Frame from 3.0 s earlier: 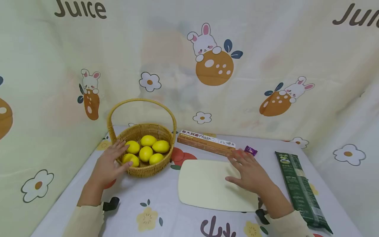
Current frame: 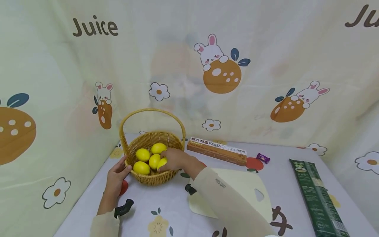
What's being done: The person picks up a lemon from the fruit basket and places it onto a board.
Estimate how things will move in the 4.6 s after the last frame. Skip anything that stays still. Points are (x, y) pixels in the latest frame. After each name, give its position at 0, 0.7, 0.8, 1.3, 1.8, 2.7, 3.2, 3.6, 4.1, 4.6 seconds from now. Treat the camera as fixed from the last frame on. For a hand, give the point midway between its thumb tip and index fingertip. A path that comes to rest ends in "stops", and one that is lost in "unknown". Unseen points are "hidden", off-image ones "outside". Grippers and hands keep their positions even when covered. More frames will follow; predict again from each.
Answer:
yellow lemon: (162, 163) (169, 156) (170, 156) (186, 161) (198, 166) (204, 169) (202, 172) stops
right hand: (167, 163) (172, 155) (173, 155) (188, 160) (200, 166) (204, 168) (205, 168) (199, 162) (175, 160) (167, 157)

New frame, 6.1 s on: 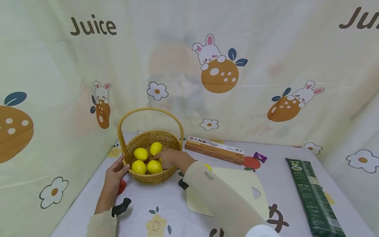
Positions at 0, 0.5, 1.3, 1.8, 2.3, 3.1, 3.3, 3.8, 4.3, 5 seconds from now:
yellow lemon: (160, 159) (161, 160) (162, 154) (170, 157) (190, 163) (214, 170) (219, 171) (225, 176) stops
right hand: (165, 161) (169, 157) (172, 151) (179, 157) (198, 163) (221, 168) (225, 170) (231, 174) (229, 174) (219, 169)

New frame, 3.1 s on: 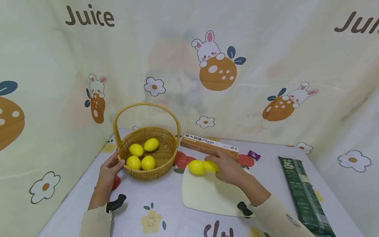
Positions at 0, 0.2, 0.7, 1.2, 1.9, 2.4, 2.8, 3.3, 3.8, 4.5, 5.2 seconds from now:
yellow lemon: (211, 167) (216, 168) (221, 173) stops
right hand: (216, 166) (221, 168) (227, 171) (224, 172) (215, 166) (183, 155) (167, 154) (158, 155) (153, 159) (158, 162) (157, 159)

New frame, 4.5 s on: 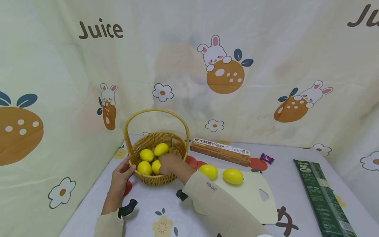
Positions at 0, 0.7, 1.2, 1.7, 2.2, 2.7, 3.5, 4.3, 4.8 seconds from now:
yellow lemon: (156, 167) (157, 167) (161, 162) (164, 158) (174, 159) (191, 163) (218, 166) (243, 172) (255, 175)
right hand: (168, 167) (167, 163) (171, 159) (174, 157) (182, 158) (197, 163) (223, 164) (248, 170) (260, 174)

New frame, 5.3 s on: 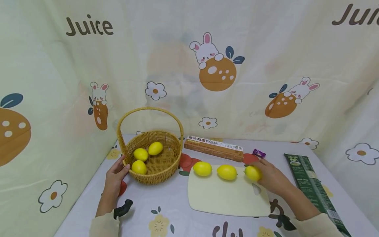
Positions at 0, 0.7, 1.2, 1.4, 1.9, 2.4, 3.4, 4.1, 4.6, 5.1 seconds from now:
right hand: (256, 171) (256, 172) (257, 172) (255, 173) (255, 172) (253, 170) (212, 162) (184, 156) (165, 159) (153, 163)

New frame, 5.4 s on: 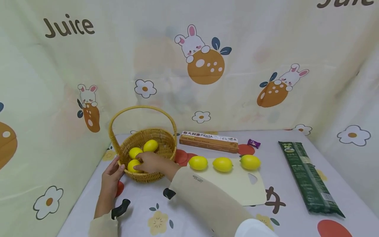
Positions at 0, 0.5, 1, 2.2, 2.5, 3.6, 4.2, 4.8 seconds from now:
yellow lemon: (134, 166) (133, 166) (134, 166) (142, 162) (147, 160) (164, 159) (187, 162) (209, 168)
right hand: (143, 162) (141, 160) (139, 163) (146, 159) (150, 157) (164, 157) (188, 161) (209, 167)

